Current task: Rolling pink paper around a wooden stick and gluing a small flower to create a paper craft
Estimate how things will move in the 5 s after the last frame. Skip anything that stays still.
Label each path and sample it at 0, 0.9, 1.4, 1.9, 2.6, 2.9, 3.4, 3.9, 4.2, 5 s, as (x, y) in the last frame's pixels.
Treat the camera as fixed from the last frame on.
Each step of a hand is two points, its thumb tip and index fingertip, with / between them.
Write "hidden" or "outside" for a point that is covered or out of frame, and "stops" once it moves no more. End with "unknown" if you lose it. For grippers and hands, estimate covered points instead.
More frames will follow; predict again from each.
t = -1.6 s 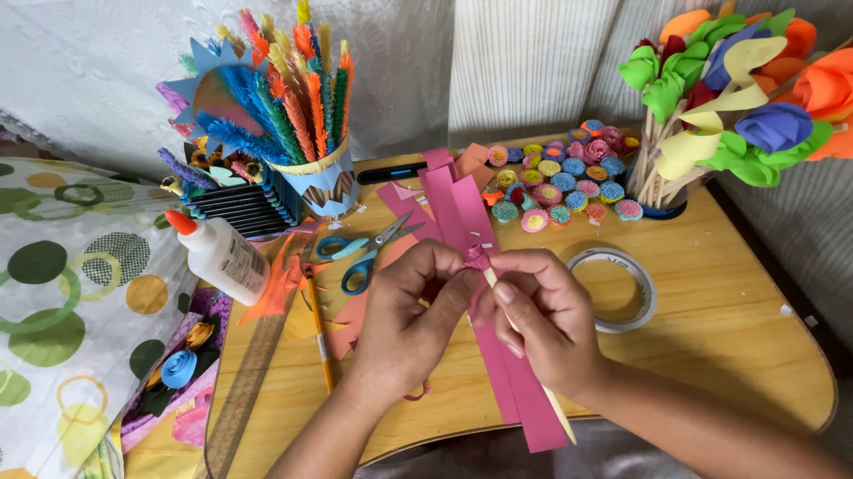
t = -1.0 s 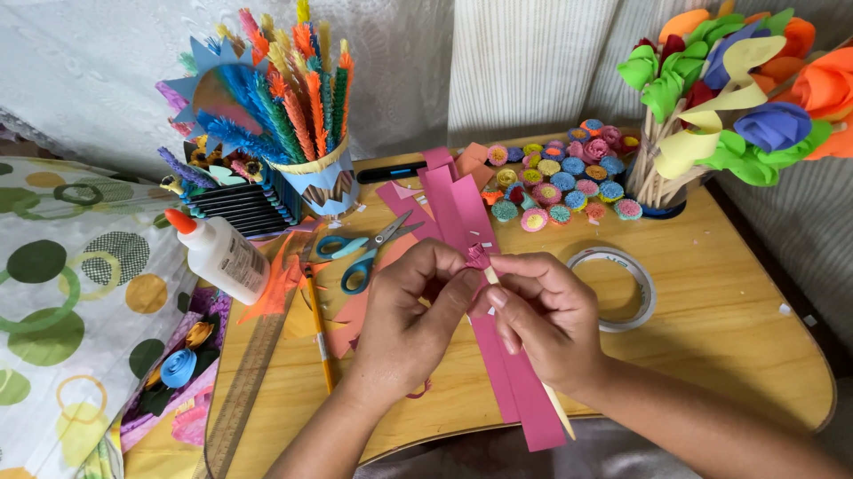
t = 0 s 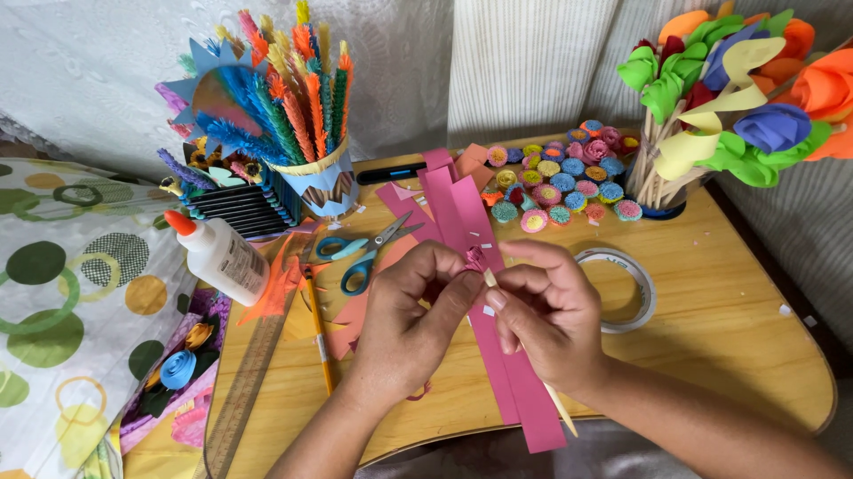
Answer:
left hand: (474, 275)/(470, 292) (476, 273)/(468, 290) (474, 274)/(470, 287) (475, 275)/(472, 287) (479, 278)/(473, 292) (477, 277)/(474, 289) (480, 278)/(477, 292) (478, 279)/(473, 295) (479, 279)/(475, 294) (478, 272)/(480, 268)
right hand: (496, 296)/(504, 252) (502, 292)/(492, 269) (501, 294)/(490, 268) (502, 294)/(491, 268) (504, 294)/(499, 281) (503, 296)/(494, 282) (504, 299)/(492, 283) (493, 307)/(501, 285) (495, 305)/(497, 284) (492, 299)/(498, 271)

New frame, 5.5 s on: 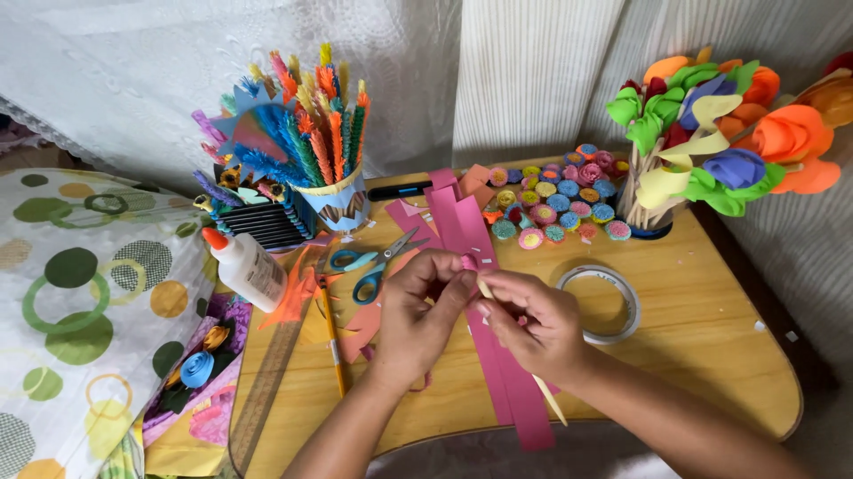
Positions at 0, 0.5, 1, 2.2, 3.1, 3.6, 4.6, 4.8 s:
thin wooden stick: (485, 289) (520, 245) (512, 177) (501, 174) (505, 168) (502, 172) (510, 178) (512, 178)
partly rolled pink paper strip: (468, 263) (505, 219) (493, 144) (481, 142) (482, 140) (480, 140) (490, 147) (491, 147)
left hand: (473, 277)/(473, 276) (509, 233)/(510, 243) (493, 149)/(490, 167) (477, 152)/(477, 164) (471, 154)/(473, 164) (474, 151)/(471, 160) (484, 160)/(482, 173) (484, 160)/(481, 175)
right hand: (481, 306)/(479, 273) (513, 262)/(520, 225) (495, 191)/(511, 151) (497, 193)/(503, 151) (501, 190)/(507, 144) (497, 194)/(510, 141) (506, 194)/(513, 139) (506, 194)/(510, 144)

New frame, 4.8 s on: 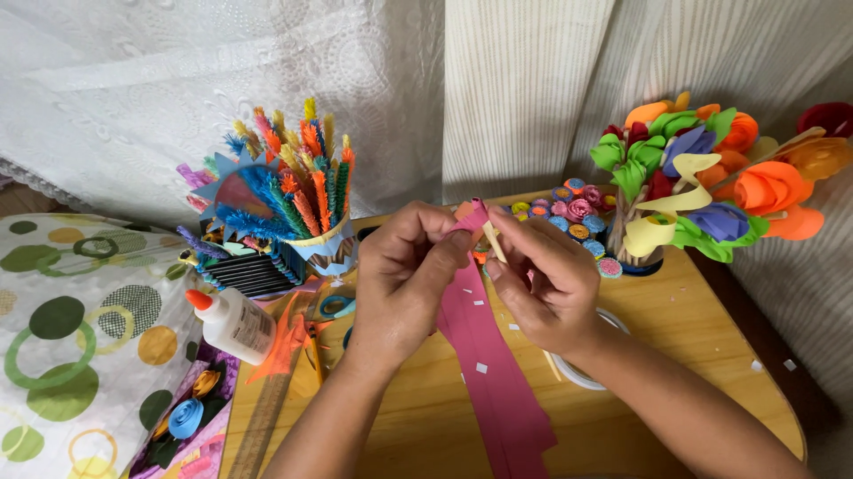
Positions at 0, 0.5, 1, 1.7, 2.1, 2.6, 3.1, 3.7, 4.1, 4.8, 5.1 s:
left hand: (466, 232)/(463, 249) (471, 230)/(470, 245) (469, 230)/(468, 246) (473, 236)/(469, 252) stops
right hand: (491, 260)/(493, 212) (487, 261)/(485, 217) (488, 261)/(486, 221) (496, 273)/(492, 228) (498, 277)/(504, 226) (502, 274)/(498, 241) (509, 275)/(502, 235) (511, 277)/(502, 238) (508, 273)/(498, 231) (506, 277)/(497, 236) (504, 277)/(493, 240)

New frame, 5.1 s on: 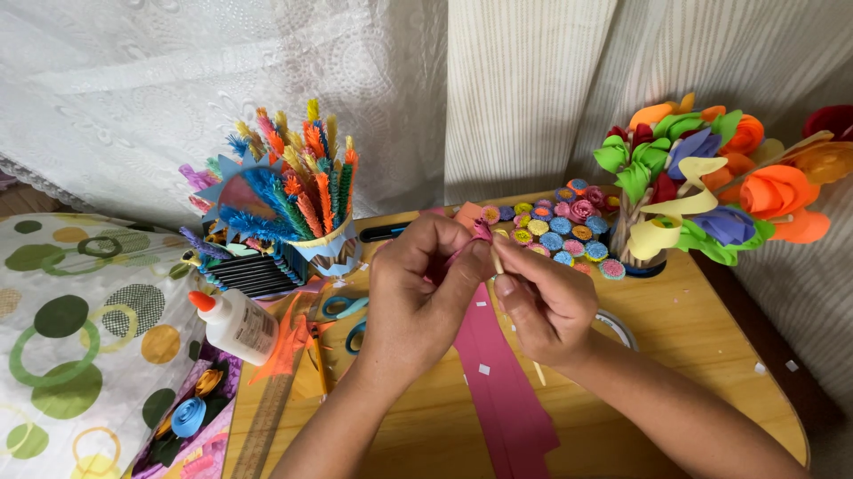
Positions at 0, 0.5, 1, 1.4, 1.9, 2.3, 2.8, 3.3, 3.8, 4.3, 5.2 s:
left hand: (479, 243)/(477, 263) (477, 241)/(475, 259) (476, 244)/(472, 260) (479, 242)/(475, 256) (485, 243)/(481, 255) (485, 240)/(481, 256) (496, 240)/(492, 256) (480, 241)/(479, 255) (482, 241)/(480, 257) (485, 243)/(481, 259) (503, 244)/(498, 254)
right hand: (507, 279)/(497, 242) (503, 279)/(497, 243) (494, 277)/(501, 241) (497, 269)/(498, 241) (502, 267)/(503, 231) (504, 266)/(510, 225) (504, 264)/(511, 224) (503, 264)/(502, 231) (507, 267)/(505, 236) (508, 265)/(501, 237) (496, 269)/(500, 230)

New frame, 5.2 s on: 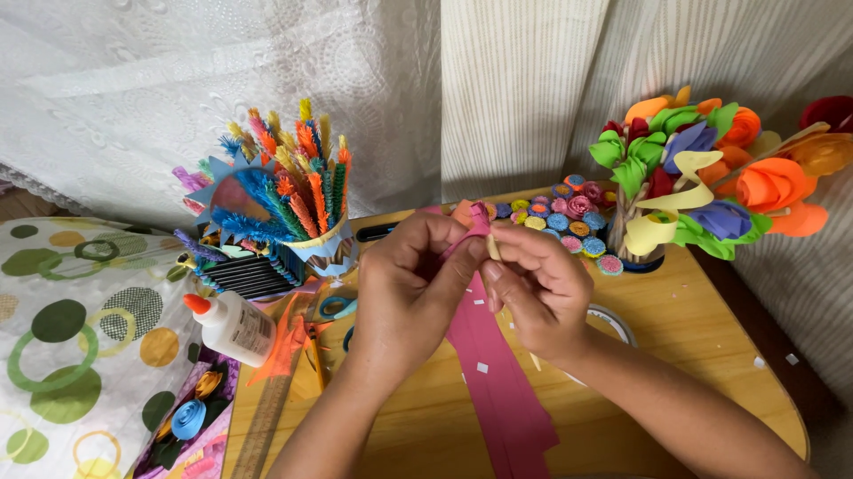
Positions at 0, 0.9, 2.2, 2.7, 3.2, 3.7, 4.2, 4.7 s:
thin wooden stick: (494, 250) (490, 253) (492, 259) (484, 265) (482, 272) (479, 261) (493, 245) (493, 249)
partly rolled pink paper strip: (478, 222) (475, 224) (476, 227) (462, 235) (455, 239) (451, 231) (468, 220) (469, 220)
left hand: (497, 243)/(492, 253) (480, 243)/(477, 253) (486, 242)/(454, 211) (475, 247)/(433, 190) (468, 251)/(437, 193) (465, 243)/(425, 188) (473, 246)/(468, 253) (474, 242)/(468, 247)
right hand: (491, 268)/(494, 229) (496, 269)/(498, 231) (504, 273)/(507, 243) (497, 278)/(487, 255) (476, 289)/(485, 260) (475, 268)/(475, 247) (489, 259)/(491, 230) (487, 263)/(490, 230)

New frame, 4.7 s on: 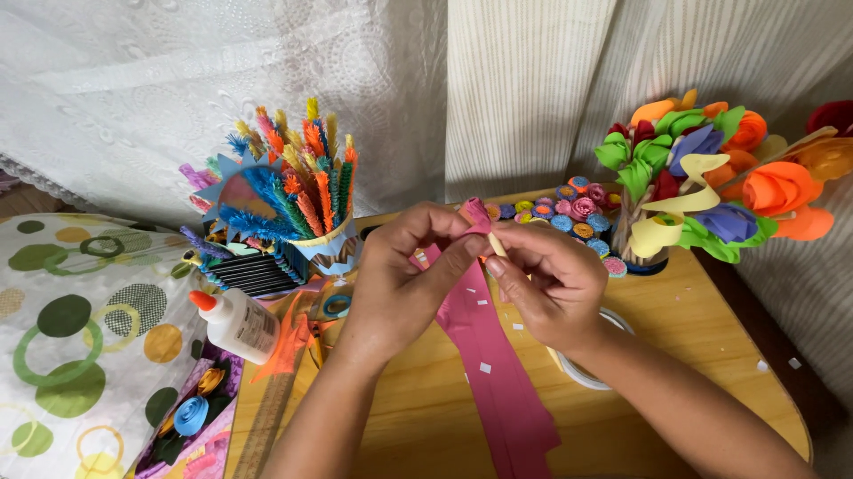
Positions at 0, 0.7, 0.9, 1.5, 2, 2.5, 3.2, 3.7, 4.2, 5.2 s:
left hand: (481, 240)/(474, 245) (477, 242)/(474, 257) (475, 241)/(468, 260) (480, 243)/(474, 260) (483, 245)/(453, 199) (481, 243)/(451, 199) (479, 243)/(449, 206) (480, 242)/(448, 205) (483, 241)/(448, 205) (474, 231)/(431, 191)

